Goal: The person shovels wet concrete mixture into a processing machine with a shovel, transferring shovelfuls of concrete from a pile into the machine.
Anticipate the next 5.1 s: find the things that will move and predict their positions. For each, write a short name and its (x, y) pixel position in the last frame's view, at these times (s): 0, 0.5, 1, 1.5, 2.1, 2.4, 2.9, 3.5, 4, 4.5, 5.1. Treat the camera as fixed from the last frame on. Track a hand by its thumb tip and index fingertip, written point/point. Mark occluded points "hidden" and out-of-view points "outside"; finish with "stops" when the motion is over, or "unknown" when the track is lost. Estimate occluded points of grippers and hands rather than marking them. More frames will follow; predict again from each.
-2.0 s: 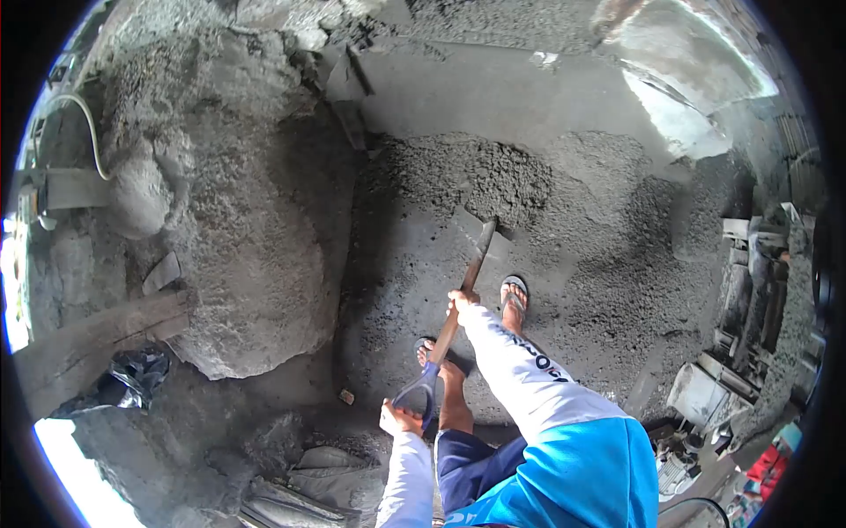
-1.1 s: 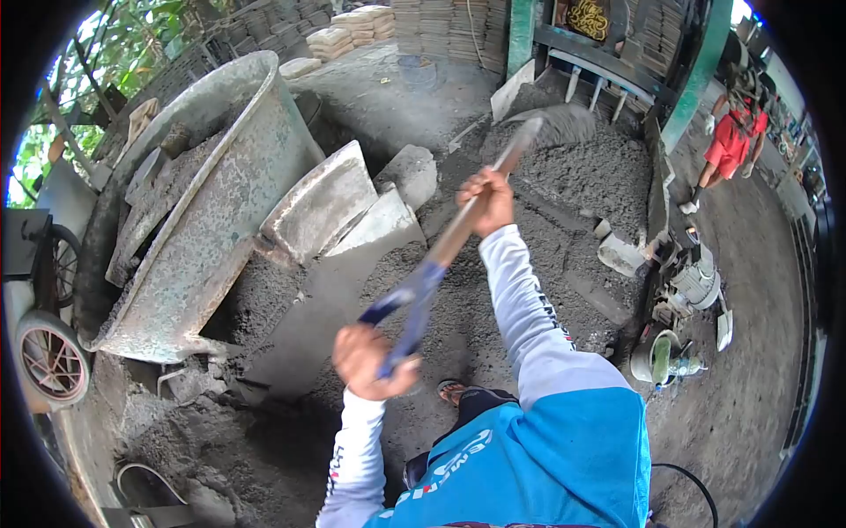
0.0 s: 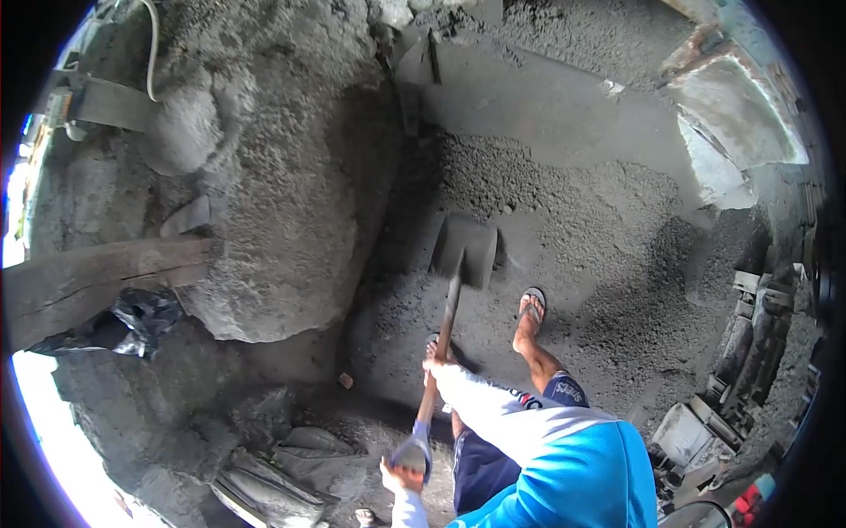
shovel with wooden shaft and blue D-grip: (446, 337) (499, 310) (713, 498) (622, 435) (633, 438) (617, 427) (615, 440) (609, 441) (604, 476) (564, 475) (616, 453)
left hand: (379, 459)/(393, 458) (384, 417)/(394, 430) outside unknown
right hand: (427, 363)/(428, 368) (468, 323)/(472, 325) (707, 453)/(700, 456) (640, 424)/(637, 422) (643, 431)/(640, 424) (630, 421)/(628, 416) (626, 432)/(623, 427) (628, 425)/(624, 429) (618, 458)/(598, 460) outside (584, 523)/(597, 512)

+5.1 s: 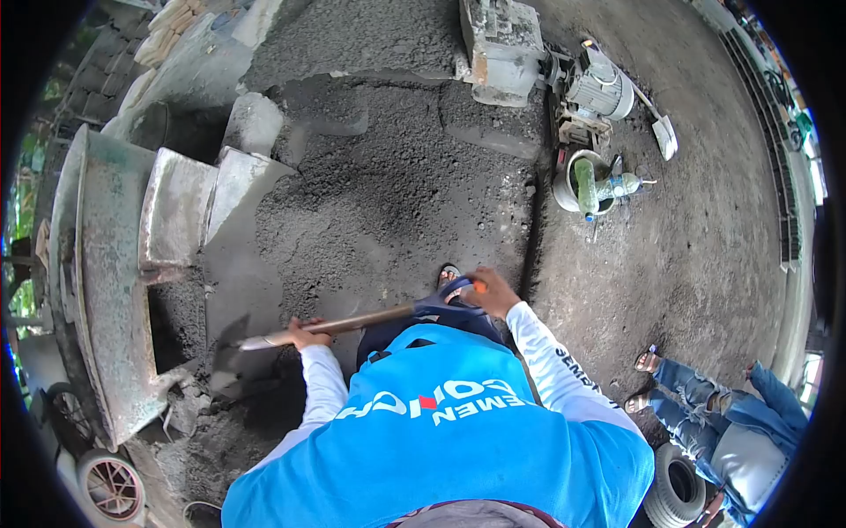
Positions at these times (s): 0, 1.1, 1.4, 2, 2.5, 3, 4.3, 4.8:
shovel with wooden shaft and blue D-grip: (344, 325) (414, 275) (412, 311) (414, 80) (383, 97) (394, 95) (405, 96) (406, 169)
left hand: (292, 319)/(301, 320) (423, 267)/(418, 269) (426, 310)/(427, 317) (447, 95)/(443, 115) (341, 207)/(356, 212) (297, 310)/(301, 309) (386, 69)/(416, 92) (415, 162)/(409, 174)
right hand: (471, 295)/(468, 275) (456, 338)/(458, 339) (490, 385)/(495, 387) (519, 319)/(527, 320) (418, 297)/(415, 287) (407, 276)/(410, 266) (456, 262)/(475, 264) (474, 347)/(468, 341)

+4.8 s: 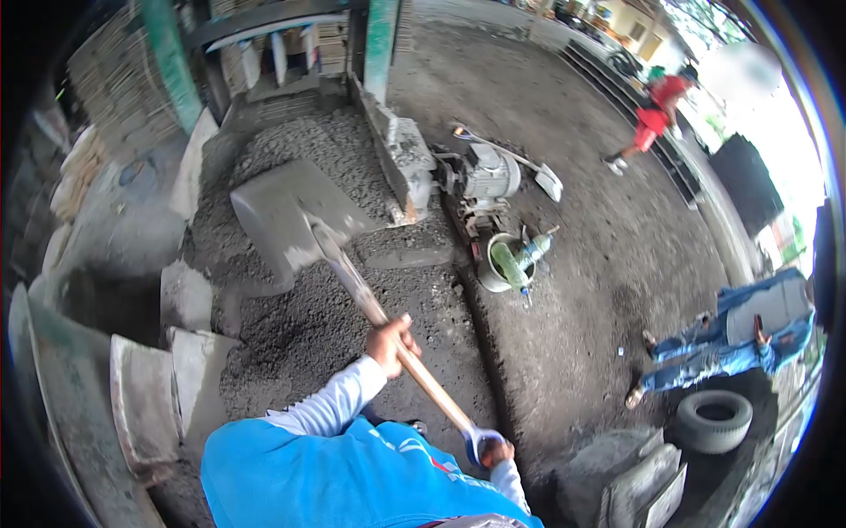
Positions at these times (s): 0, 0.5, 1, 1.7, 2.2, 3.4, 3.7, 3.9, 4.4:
shovel with wooden shaft and blue D-grip: (379, 321) (383, 315) (330, 229) (404, 321) (429, 343) (443, 319) (427, 361) (301, 312) (305, 202)
left hand: (405, 317)/(403, 329) (399, 296)/(396, 305) (328, 189)/(322, 198) (434, 328)/(424, 335) (452, 335)/(445, 343) (390, 254)/(413, 281) (346, 314)/(393, 338) (271, 260)/(305, 271) (283, 171)/(290, 182)
right hand: (491, 436)/(483, 435) (551, 455)/(547, 458) (449, 375)/(445, 374) (527, 471)/(524, 471) (545, 488)/(543, 489) (713, 430)/(722, 425) unknown

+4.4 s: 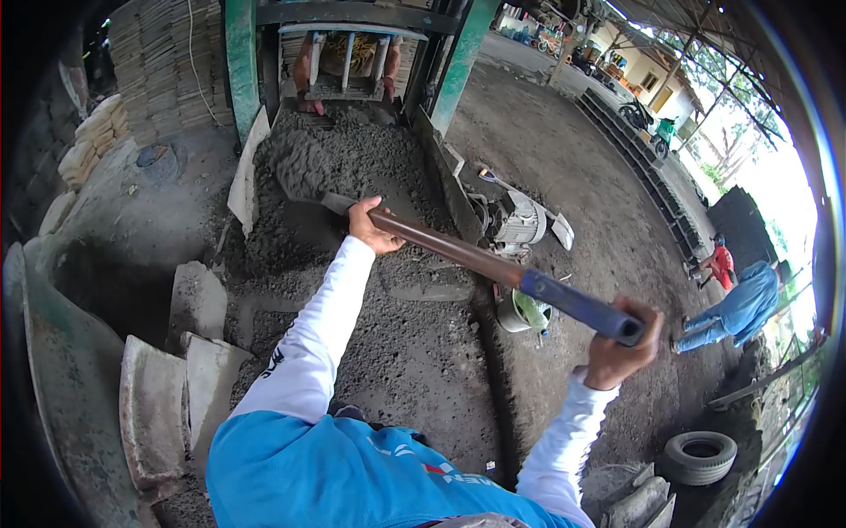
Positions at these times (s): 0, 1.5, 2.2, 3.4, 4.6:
shovel with wooden shaft and blue D-grip: (436, 242) (408, 414) (379, 417) (476, 422) (374, 350)
left hand: (377, 198)/(382, 211) (417, 400)/(420, 407) (370, 409)/(372, 413) (488, 410)/(490, 416) (430, 347)/(427, 356)
right hand: (622, 298)/(627, 306) (526, 409)/(529, 410) (465, 408)/(466, 407) (574, 441)/(572, 438) (477, 415)/(482, 416)

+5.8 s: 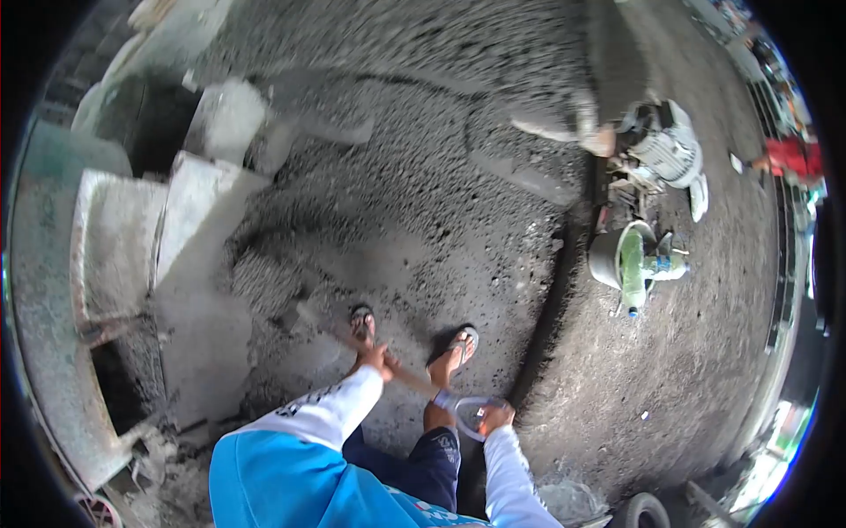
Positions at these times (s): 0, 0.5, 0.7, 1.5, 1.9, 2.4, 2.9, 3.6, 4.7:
shovel with wooden shaft and blue D-grip: (374, 358) (299, 265) (321, 300) (154, 338) (260, 368) (405, 360) (362, 339) (359, 391) outside
left hand: (384, 341)/(383, 349) (356, 315)/(353, 324) (355, 309)/(357, 320) (185, 298)/(191, 299) (296, 343)/(298, 344) (437, 356)/(440, 363) (376, 329)/(376, 335) (384, 381)/(383, 385) (441, 482)/(446, 494)
right hand: (486, 405)/(489, 402) (461, 403)/(463, 408) (489, 386)/(489, 385) (142, 409)/(131, 409) (353, 463)/(335, 456) (541, 427)/(547, 419) (448, 379)/(452, 377) (491, 446)/(495, 447) (587, 527)/(594, 526)

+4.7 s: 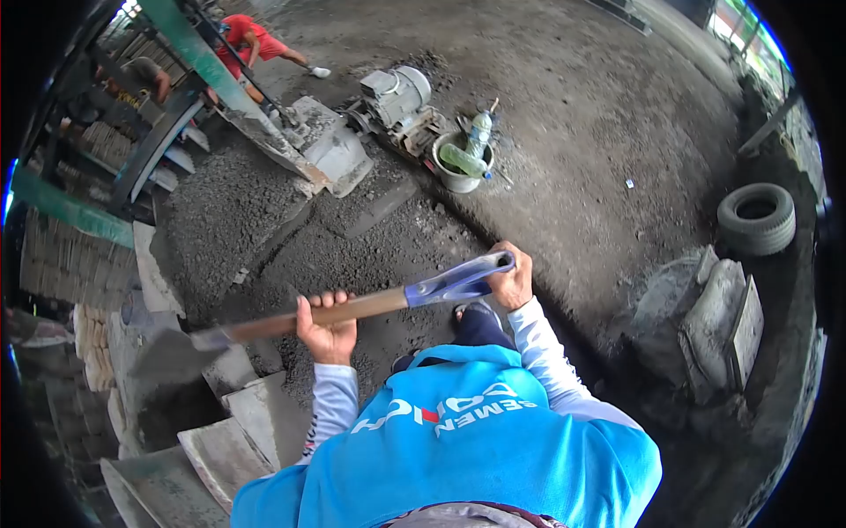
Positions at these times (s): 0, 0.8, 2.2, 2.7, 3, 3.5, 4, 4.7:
shovel with wooden shaft and blue D-grip: (330, 313) (403, 292) (396, 328) (403, 323) (400, 325) (394, 351) (400, 368) (419, 352)
green-tinted plastic water bottle with blue cap: (463, 161) (464, 160) (377, 272) (394, 263) (369, 240) (333, 234) (335, 230) (409, 170)
left hand: (299, 298)/(316, 305) (405, 300)/(405, 304) (371, 302)/(390, 280) (409, 312)/(413, 323) (429, 324)/(439, 335) (393, 360)/(403, 368) (408, 404)/(415, 408) (460, 378)/(464, 381)
right hand: (485, 268)/(488, 263) (478, 176)/(492, 171) (389, 267)/(340, 248) (376, 267)/(380, 256) (350, 249)/(354, 236) (318, 247)/(313, 231) (320, 241)/(319, 230) (402, 178)/(394, 166)

